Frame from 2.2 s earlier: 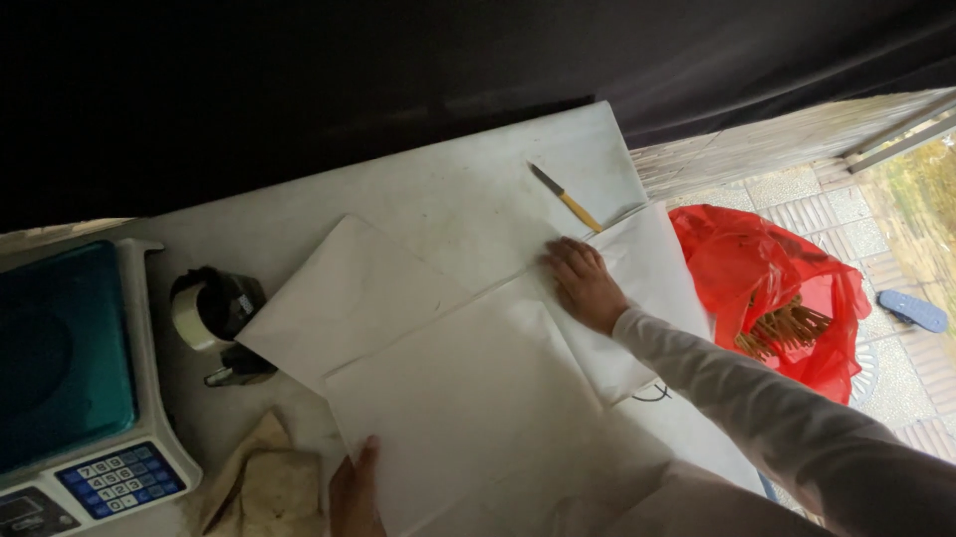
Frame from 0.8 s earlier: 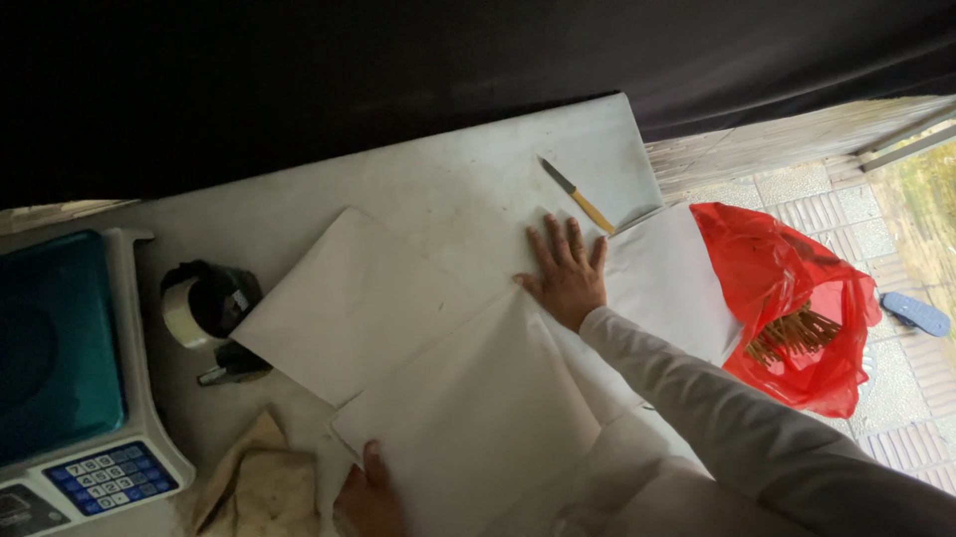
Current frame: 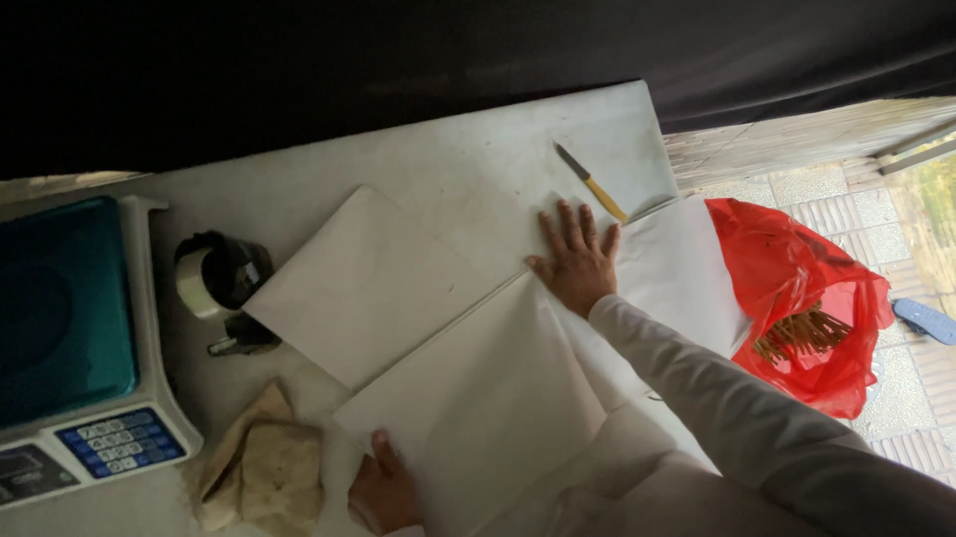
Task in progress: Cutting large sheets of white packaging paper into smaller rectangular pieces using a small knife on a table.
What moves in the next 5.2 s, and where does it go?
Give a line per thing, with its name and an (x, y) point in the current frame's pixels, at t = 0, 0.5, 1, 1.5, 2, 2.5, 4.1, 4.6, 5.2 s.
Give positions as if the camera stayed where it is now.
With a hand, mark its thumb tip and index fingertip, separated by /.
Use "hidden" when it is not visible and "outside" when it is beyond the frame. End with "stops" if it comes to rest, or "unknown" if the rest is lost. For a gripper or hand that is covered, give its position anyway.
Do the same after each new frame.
stack of white paper sheets: (669, 283) (669, 282) (660, 277) (674, 274) (678, 288) (659, 285) (659, 300) (669, 267) (670, 313)
stack of white paper sheets: (475, 406) (477, 405) (474, 403) (475, 408) (467, 418) (453, 430) hidden (490, 402) (620, 303)
left hand: (376, 433)/(392, 469) (385, 442)/(398, 483) (381, 445)/(364, 461) (387, 452)/(379, 473) (372, 473)/(377, 502) (360, 495)/(367, 506) unknown
right hand: (527, 259)/(543, 212) (525, 260)/(540, 212) (549, 280)/(558, 237) (550, 276)/(559, 233) (560, 300)/(559, 256) (522, 312)/(530, 263) (546, 339)/(541, 297) (708, 264)/(732, 236) (730, 285)/(719, 283)

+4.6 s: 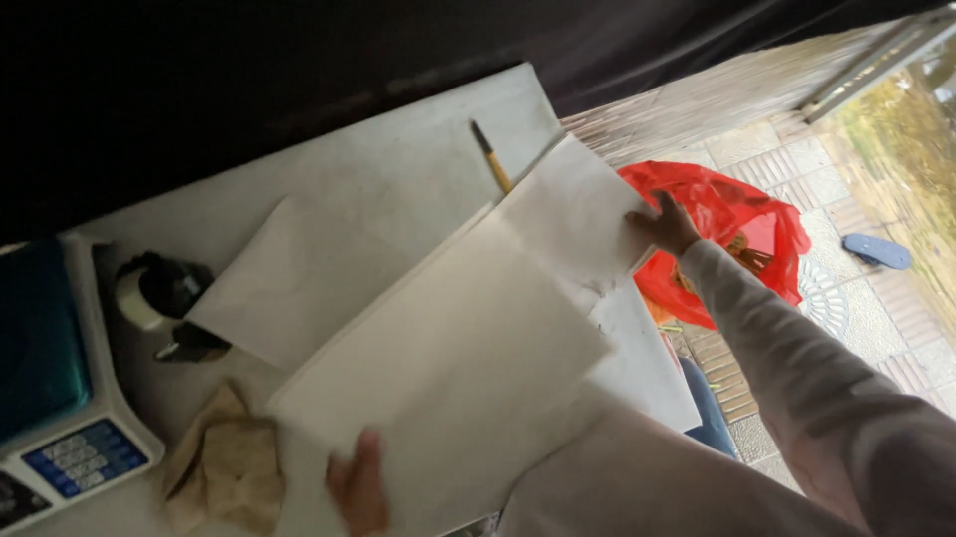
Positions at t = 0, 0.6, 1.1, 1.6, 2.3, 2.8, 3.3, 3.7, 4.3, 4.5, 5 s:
small knife with yellow handle: (491, 158) (491, 158) (491, 158) (491, 158) (491, 158) hidden hidden hidden hidden (621, 70) (535, 149)
stack of white paper sheets: (575, 213) (557, 244) (549, 231) (563, 226) (320, 226) (314, 212) stops
stack of white paper sheets: (441, 365) (543, 256) hidden hidden hidden hidden hidden hidden hidden hidden hidden
creased white paper sheet: (291, 291) (291, 291) (291, 291) (396, 320) (460, 366) (478, 342) (491, 252) (493, 243) (482, 299) (477, 301) (490, 307)
left hand: (379, 421)/(351, 433) (483, 290)/(467, 296) (371, 345)/(277, 377) (397, 376)/(394, 380) (394, 404)/(393, 406) (428, 379)/(452, 375) (445, 281)/(456, 315) (503, 270)/(499, 242) (257, 361)/(265, 331) (306, 340)/(307, 319) (381, 299)/(380, 306)
right hand: (626, 213)/(644, 185) (635, 222)/(629, 223) (661, 222)/(648, 209) (681, 194)/(682, 199) (412, 208)/(404, 192) (535, 167)/(530, 146) (538, 363)/(516, 281) (569, 377)/(550, 292) (721, 96)/(715, 45) (616, 107)/(613, 71) (540, 165)/(526, 164)

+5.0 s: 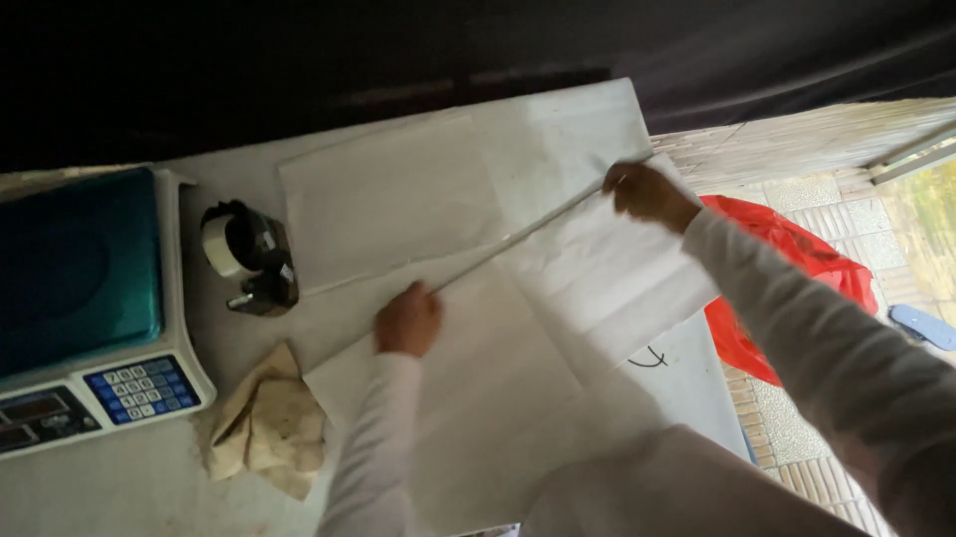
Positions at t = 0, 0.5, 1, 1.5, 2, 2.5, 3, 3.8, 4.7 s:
small knife with yellow handle: (609, 173) (570, 291) (525, 293) (511, 285) (530, 288) (517, 281) (511, 281) (513, 289) (528, 316)
creased white paper sheet: (541, 325) (531, 336) (530, 341) (532, 344) (539, 344) (535, 345) (534, 348) (535, 362) (533, 334)
left hand: (432, 296)/(429, 303) (475, 277)/(473, 282) (488, 264)/(486, 267) (493, 290)/(486, 267) (452, 295)/(457, 280) (506, 293)/(489, 260) (493, 294)/(488, 265) (495, 296)/(496, 274) (491, 293)/(496, 273)
right hand: (613, 191)/(598, 187) (557, 290)/(549, 282) (541, 315)/(540, 311) (519, 305)/(522, 284) (541, 300)/(537, 288) (525, 296)/(528, 287) (520, 302)/(524, 283) (523, 312)/(525, 296) (538, 340)/(539, 328)

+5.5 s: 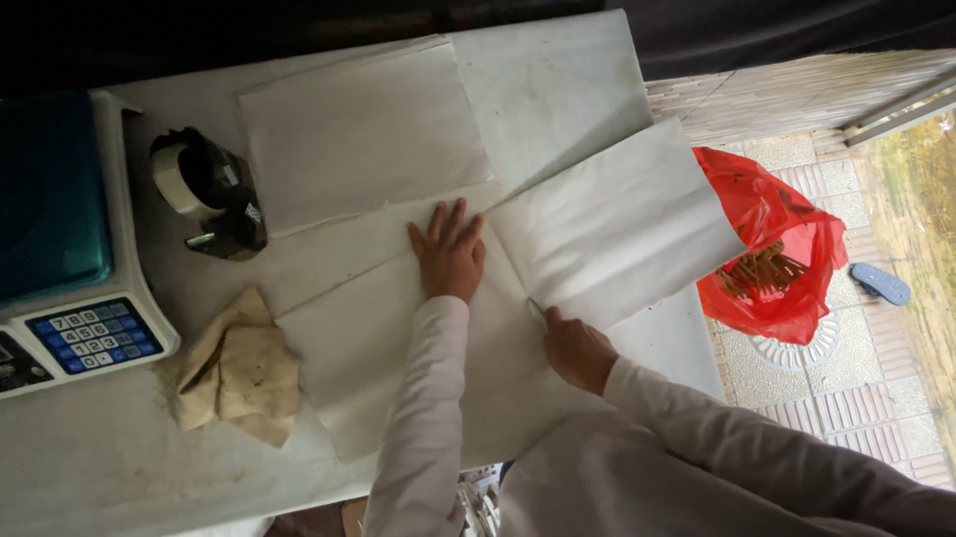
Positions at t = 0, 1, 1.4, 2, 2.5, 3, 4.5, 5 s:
small knife with yellow handle: (541, 312) (575, 369) (609, 374) stops
creased white paper sheet: (523, 286) (530, 292) (528, 293) (537, 295) (534, 282) (534, 290) (606, 248) (603, 239)
rectangular white paper piece: hidden hidden hidden hidden hidden hidden (372, 386) (403, 355)
left hand: (479, 236)/(483, 217) (478, 238)/(484, 219) (445, 242)/(440, 215) (359, 336)/(342, 321) (317, 368)/(326, 385) (353, 414)/(340, 433) (292, 475)/(309, 484) (365, 360)/(318, 361)
right hand: (550, 346)/(550, 318) (593, 393)/(592, 389) (617, 369)/(619, 363) (503, 219)/(504, 184) (481, 214)/(497, 160) (478, 218)/(496, 164) (588, 223)/(596, 183) (731, 223)/(734, 222)

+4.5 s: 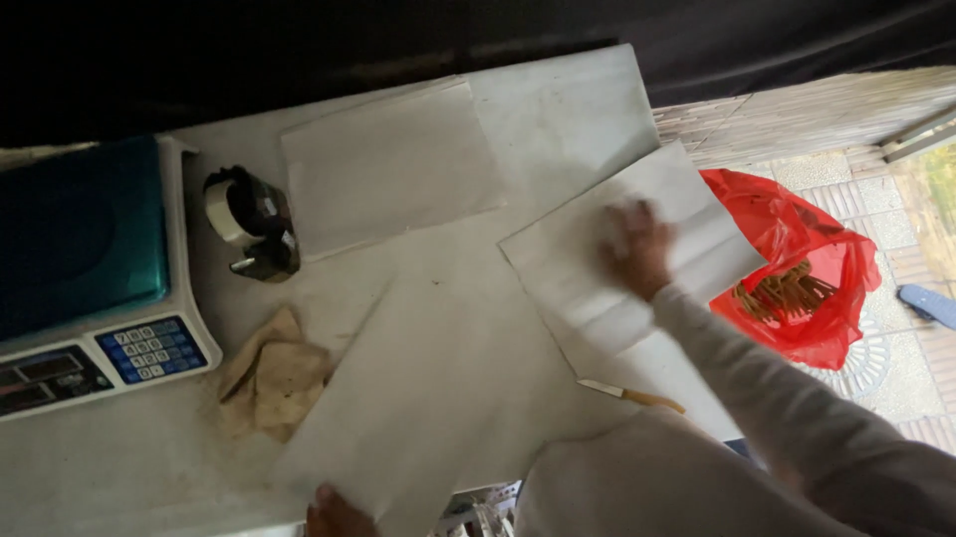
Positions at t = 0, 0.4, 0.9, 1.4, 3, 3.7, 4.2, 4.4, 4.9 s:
small knife with yellow handle: (630, 395) (630, 395) (630, 395) (630, 395) (615, 397) (605, 297) (557, 270) (546, 259) (524, 235)
creased white paper sheet: (620, 268) (619, 260) (613, 246) (596, 242) (568, 254) (559, 319) (545, 324) stops
rectangular white paper piece: (391, 403) (346, 398) stops
left hand: (313, 486)/(329, 496) (381, 374)/(337, 374) (651, 329)/(645, 292) (646, 303)/(633, 286) (436, 305)/(425, 323) (417, 345)/(410, 364) (428, 311)/(415, 299) (500, 263)/(500, 237) (507, 250)/(493, 219)
right hand: (601, 245)/(607, 206) (748, 242)/(751, 242) (698, 275)/(687, 287) (707, 279)/(666, 271) (637, 408)/(641, 396) (629, 309)/(618, 313) (570, 275)/(557, 263) (555, 272)/(541, 252) (531, 256)/(512, 225)

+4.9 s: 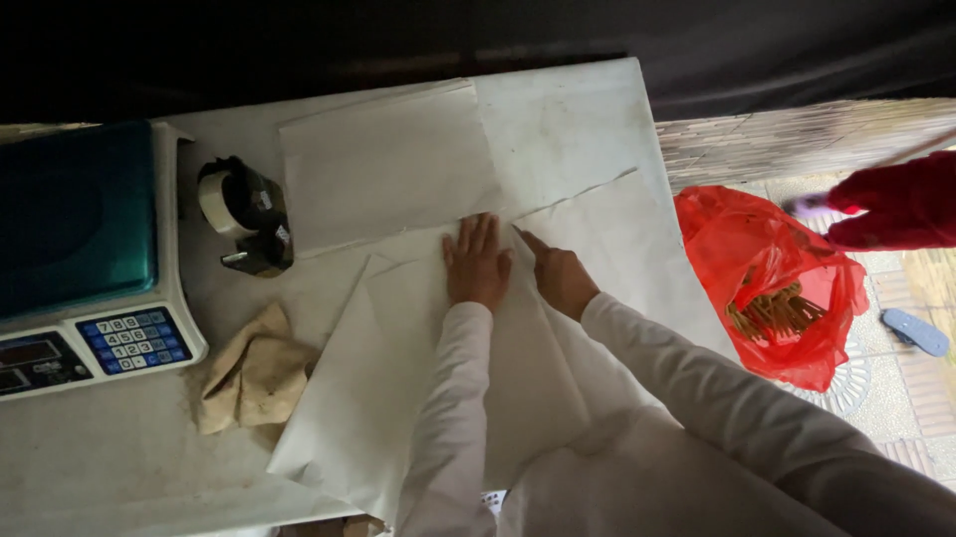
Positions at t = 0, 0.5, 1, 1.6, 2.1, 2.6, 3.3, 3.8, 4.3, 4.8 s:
small knife with yellow handle: (527, 239) (517, 240) (513, 243) (511, 241) (518, 249) (531, 256) (523, 244) (520, 249) (520, 255) (524, 267)
creased white paper sheet: (545, 325) (545, 327) (544, 326) (545, 325) (546, 328) (548, 331) (547, 328) (545, 334) (544, 339) (541, 347)
left hand: (509, 253)/(496, 221) (509, 254)/(496, 225) (509, 253)/(497, 229) (509, 252)/(499, 228) (508, 256)/(506, 226) (509, 263)/(516, 229) (502, 233)/(506, 224) (505, 232)/(499, 225) stops
right hand: (533, 260)/(516, 229) (526, 269)/(505, 230) (525, 275)/(503, 236) (522, 272)/(504, 229) (534, 280)/(513, 242) (545, 283)/(525, 249) (536, 279)/(520, 244) (530, 285)/(517, 247) (532, 289)/(519, 250) (541, 305)/(526, 263)

